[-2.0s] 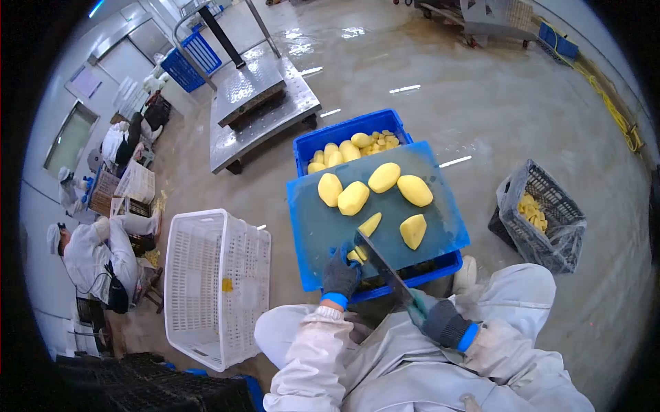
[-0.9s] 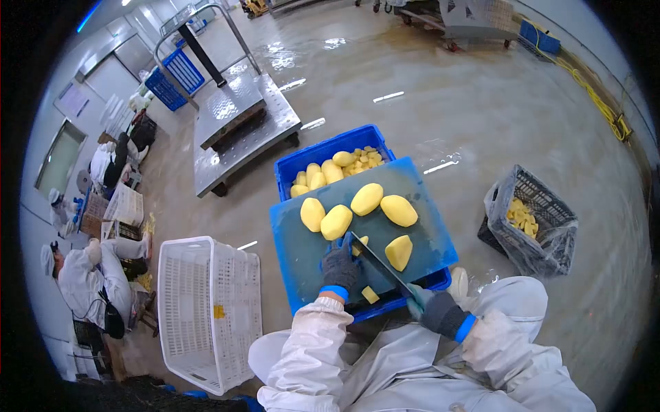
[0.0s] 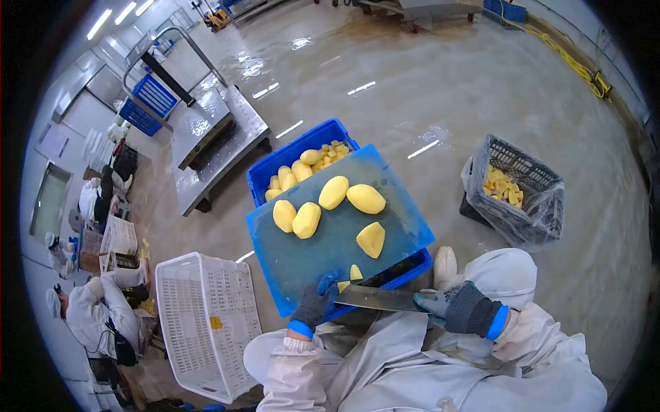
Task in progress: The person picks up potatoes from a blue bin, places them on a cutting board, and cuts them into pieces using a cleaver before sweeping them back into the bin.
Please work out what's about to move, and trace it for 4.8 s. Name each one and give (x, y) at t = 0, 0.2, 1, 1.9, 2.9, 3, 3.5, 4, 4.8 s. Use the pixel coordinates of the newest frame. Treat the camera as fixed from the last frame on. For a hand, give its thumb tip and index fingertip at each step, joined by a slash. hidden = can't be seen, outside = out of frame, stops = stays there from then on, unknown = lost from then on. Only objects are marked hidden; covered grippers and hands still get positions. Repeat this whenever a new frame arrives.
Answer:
steel cleaver: (379, 299) (404, 288) (442, 226) (434, 232) (371, 268) (357, 275) (338, 280) (346, 275) (338, 273)
large angular potato chunk: (371, 239) (371, 239) (371, 239) (371, 239) (304, 269) (306, 270) (311, 274) (317, 273) (315, 270)
narrow potato wedge: (356, 272) (356, 272) (370, 287) hidden hidden hidden hidden hidden hidden
left hand: (332, 288)/(333, 272) (344, 289)/(345, 276) (356, 290)/(355, 287) (343, 250)/(344, 248) (305, 273)/(306, 274) (306, 272)/(311, 276) (315, 278)/(320, 280) (315, 274)/(302, 265) (313, 272)/(304, 263)
right hand: (423, 308)/(428, 308) (433, 313)/(430, 300) (452, 268)/(446, 268) (443, 271)/(440, 271) (398, 305)/(392, 296) (385, 311)/(379, 298) (366, 315)/(363, 301) (374, 313)/(373, 296) (367, 302)/(374, 297)

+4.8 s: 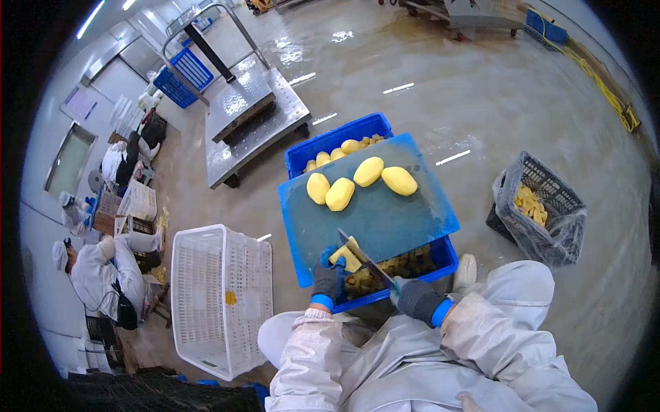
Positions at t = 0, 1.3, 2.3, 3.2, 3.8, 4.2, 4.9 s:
steel cleaver: (369, 262) (405, 259) (423, 264) (484, 137) (520, 162) (546, 185) (566, 211)
large angular potato chunk: (345, 256) (341, 246) (401, 242) (364, 218) (366, 217) (368, 216) (352, 233)
potato slice: (354, 244) (388, 236) (473, 132) (473, 132) (504, 151) (528, 169) hidden
left hand: (343, 257)/(335, 248) (337, 247)/(326, 243) (393, 250)/(395, 238) (363, 235)/(361, 219) unknown
right hand: (393, 294)/(401, 290) (440, 284)/(432, 264) (440, 282)/(435, 267) (486, 146)/(485, 149) unknown

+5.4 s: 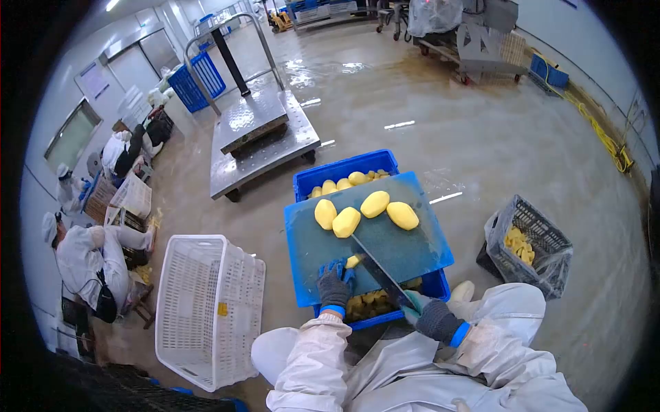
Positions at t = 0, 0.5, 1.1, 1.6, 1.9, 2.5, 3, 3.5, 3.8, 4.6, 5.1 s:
steel cleaver: (382, 273) (372, 276) (430, 261) (416, 253) (402, 254) (392, 253) (366, 261) (430, 241) (414, 252) (376, 260) (385, 244)
peeled potato: (346, 221) (346, 221) (346, 221) (360, 239) (378, 257) (378, 257) (364, 258) (363, 253) (355, 257) stops
large angular potato chunk: (354, 261) (354, 260) (386, 292) hidden hidden hidden hidden hidden hidden hidden hidden
left hand: (351, 271)/(343, 261) (350, 270)/(344, 263) (381, 294)/(388, 276) (363, 242)/(356, 224) (376, 261)/(365, 247) (375, 259)/(363, 248) (364, 268)/(348, 250) (383, 256)/(365, 236) (372, 258)/(353, 247) (363, 266)/(356, 256) (349, 263)/(341, 251)
right hand: (405, 309)/(404, 297) (397, 312)/(401, 304) (445, 306)/(443, 293) (434, 298)/(431, 285) (415, 299)/(416, 285) (406, 297)/(413, 289) (380, 300)/(385, 292) (438, 291)/(436, 280) (427, 294)/(424, 283) (383, 300)/(390, 293) (393, 291)/(395, 272)

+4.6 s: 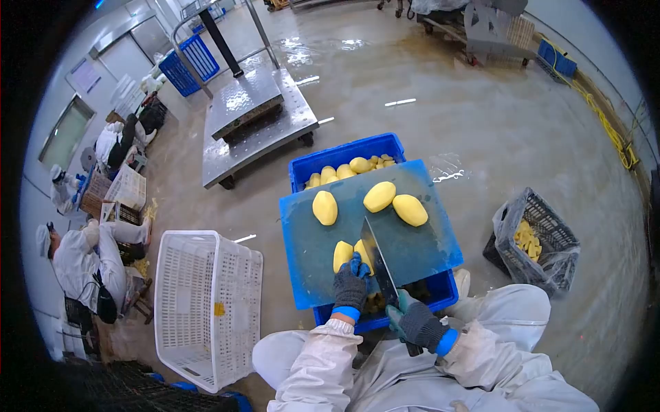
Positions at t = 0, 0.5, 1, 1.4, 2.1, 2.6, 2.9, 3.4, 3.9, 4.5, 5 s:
steel cleaver: (381, 264) (392, 248) (362, 267) (342, 265) (356, 248) (351, 248) (351, 257) (353, 258) (380, 232) (404, 291) (417, 232)
left hand: (366, 267)/(359, 255) (350, 263)/(342, 249) (343, 268)/(335, 257) (341, 270)/(336, 260) (377, 286)/(364, 263) (376, 287)/(364, 264) (376, 291)/(363, 268) (377, 291)/(362, 271) (340, 258)/(328, 243) (355, 311)/(358, 298) (336, 202)/(325, 193)
right hand: (387, 308)/(394, 300) (400, 302)/(401, 279) (371, 312)/(371, 296) (348, 311)/(358, 293) (400, 247)/(402, 238) (395, 249)/(395, 240) (397, 254)/(399, 246) (392, 262)/(395, 255) (416, 248)/(420, 241) (450, 286)/(451, 279) (442, 263)/(441, 264)

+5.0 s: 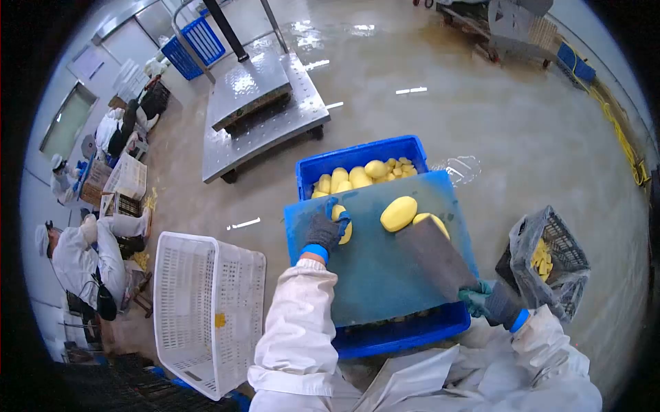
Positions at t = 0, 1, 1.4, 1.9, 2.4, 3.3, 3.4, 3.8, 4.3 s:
steel cleaver: (438, 260) (383, 270) (362, 266) (353, 279) (422, 272) (462, 262) (458, 265) (454, 270) (398, 281)
peeled potato: (341, 224) (360, 265) (361, 264) (352, 283) (331, 286) (349, 309) (343, 295) (330, 286) (330, 286)
peeled potato half: hidden hidden hidden (362, 290) (399, 272) (399, 272) (399, 272) (391, 280) (382, 287)
left hand: (350, 217)/(337, 205) (353, 263)/(342, 247) (350, 265)/(339, 251) (353, 283)/(331, 260) (341, 293)/(330, 270) (333, 315)/(344, 281) (341, 299)/(331, 271) (413, 268)/(400, 239) (376, 292)/(365, 275)
right hand: (462, 298)/(460, 296) (401, 306)/(409, 295) (383, 312)/(394, 301) (372, 317)/(381, 306) (430, 308)/(428, 303) (463, 300)/(460, 297) (461, 304)/(458, 299) (459, 313)/(458, 306) (414, 322)/(418, 310)

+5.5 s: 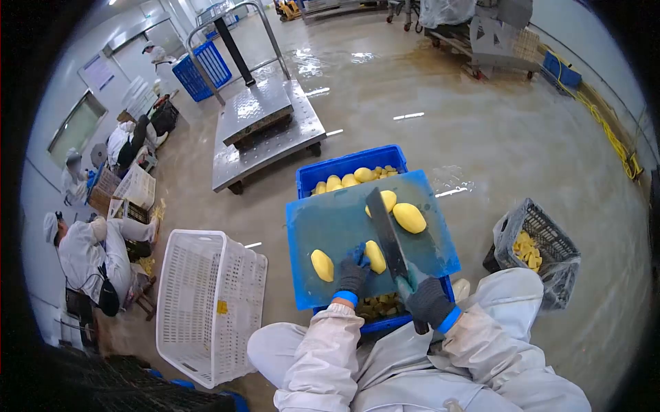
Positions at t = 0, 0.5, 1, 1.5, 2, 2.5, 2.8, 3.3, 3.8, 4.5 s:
steel cleaver: (387, 236) (367, 252) (353, 253) (375, 231) (363, 238) (361, 243) (360, 249) (363, 252) (356, 255) (365, 266)
peeled potato: (322, 265) (355, 265) (355, 263) (357, 257) stops
left hand: (363, 257)/(355, 245) (351, 263)/(344, 249) (349, 268)/(344, 255) (360, 269)/(347, 253) (366, 281)/(362, 268) (386, 287)/(380, 267) (387, 288)/(379, 266) (387, 288)/(380, 266) (387, 289)/(380, 268) (386, 290)/(377, 271)
right hand: (401, 283)/(401, 265) (382, 293)/(383, 280) (358, 293)/(367, 287) (403, 267)/(401, 254) (402, 239)/(395, 231) (408, 246)/(404, 238) (402, 251)/(402, 244) (405, 255)/(408, 246) (394, 260)/(395, 251) (408, 268)/(407, 259)

